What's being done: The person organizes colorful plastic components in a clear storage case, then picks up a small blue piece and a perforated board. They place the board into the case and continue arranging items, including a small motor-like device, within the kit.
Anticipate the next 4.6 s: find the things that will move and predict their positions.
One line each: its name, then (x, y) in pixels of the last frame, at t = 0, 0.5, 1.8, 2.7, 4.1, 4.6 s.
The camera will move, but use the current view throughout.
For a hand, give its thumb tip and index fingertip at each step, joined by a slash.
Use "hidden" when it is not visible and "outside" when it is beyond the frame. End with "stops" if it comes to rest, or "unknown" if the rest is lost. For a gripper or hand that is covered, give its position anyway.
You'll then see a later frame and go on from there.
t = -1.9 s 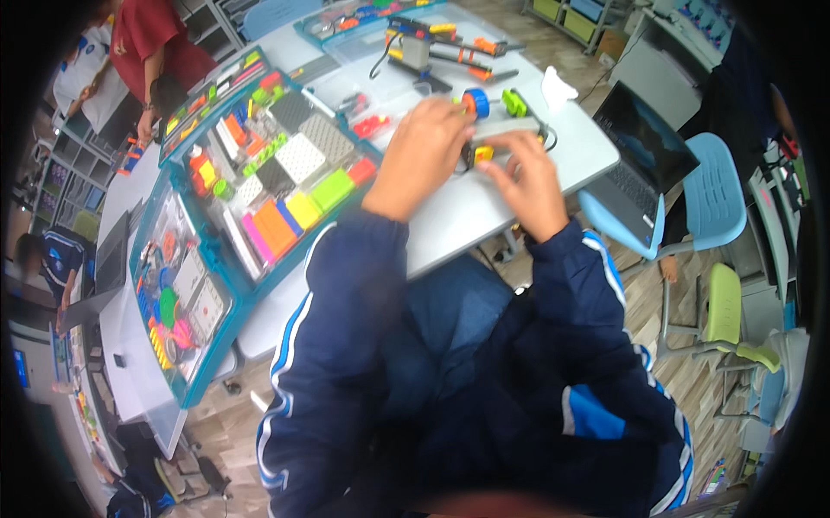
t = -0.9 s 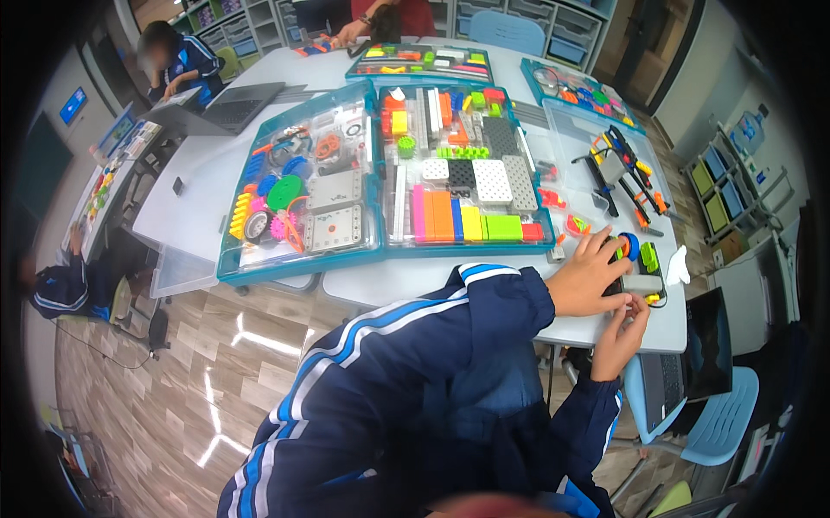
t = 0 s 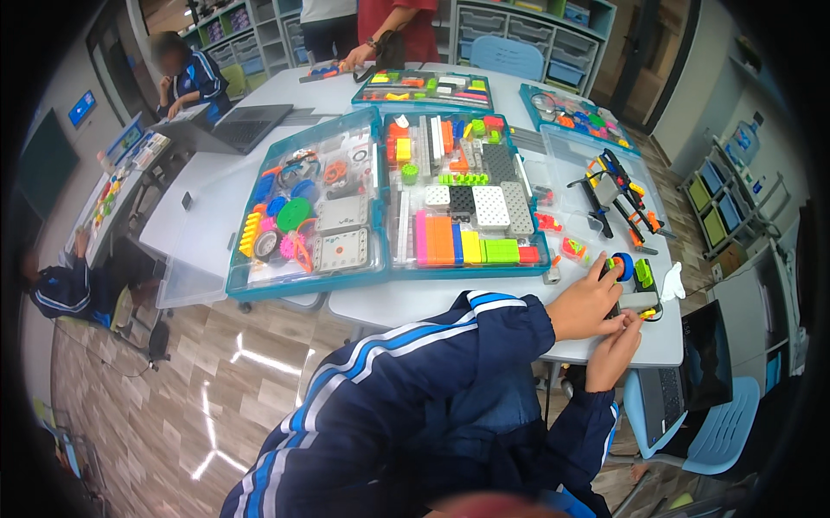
right hand: (620, 323)/(623, 312) (623, 319)/(627, 311) (630, 320)/(629, 313) (630, 320)/(634, 309) (638, 312)/(634, 310) (641, 313)/(637, 308)

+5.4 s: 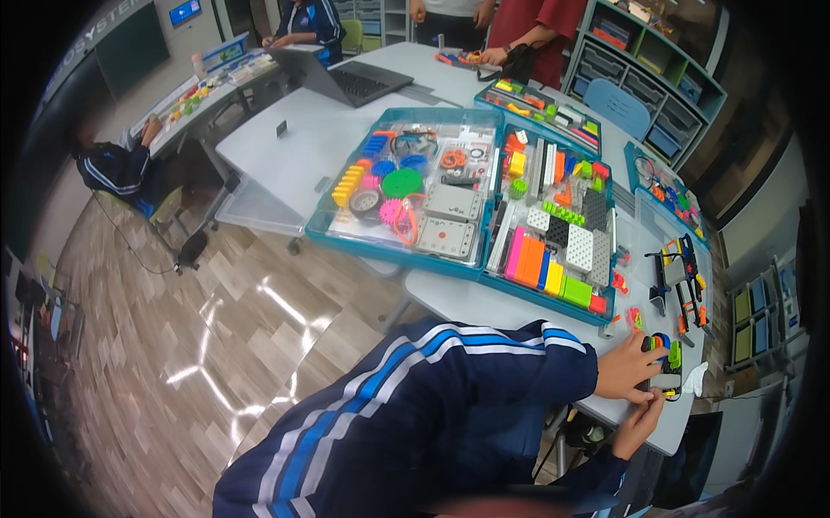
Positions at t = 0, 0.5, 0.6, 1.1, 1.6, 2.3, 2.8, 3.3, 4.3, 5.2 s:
small yellow plastic piece: hidden (655, 403) (661, 408) (661, 419) hidden hidden hidden hidden hidden (655, 406)
left hand: (644, 398)/(648, 368) (643, 396)/(647, 366) (641, 394)/(646, 366) (642, 381)/(656, 374) (649, 393)/(662, 380) (653, 399)/(662, 382) (654, 397)/(661, 380) (655, 395)/(659, 380) (658, 407)/(667, 396) (658, 409)/(666, 400)
right hand: (649, 400)/(654, 389) (661, 406)/(663, 398) (666, 414)/(669, 404) (672, 420)/(665, 415) (668, 393)/(666, 389) (658, 394)/(661, 391) (666, 395)/(660, 396) (668, 396)/(661, 396) (669, 399)/(665, 396) (670, 405)/(671, 402)

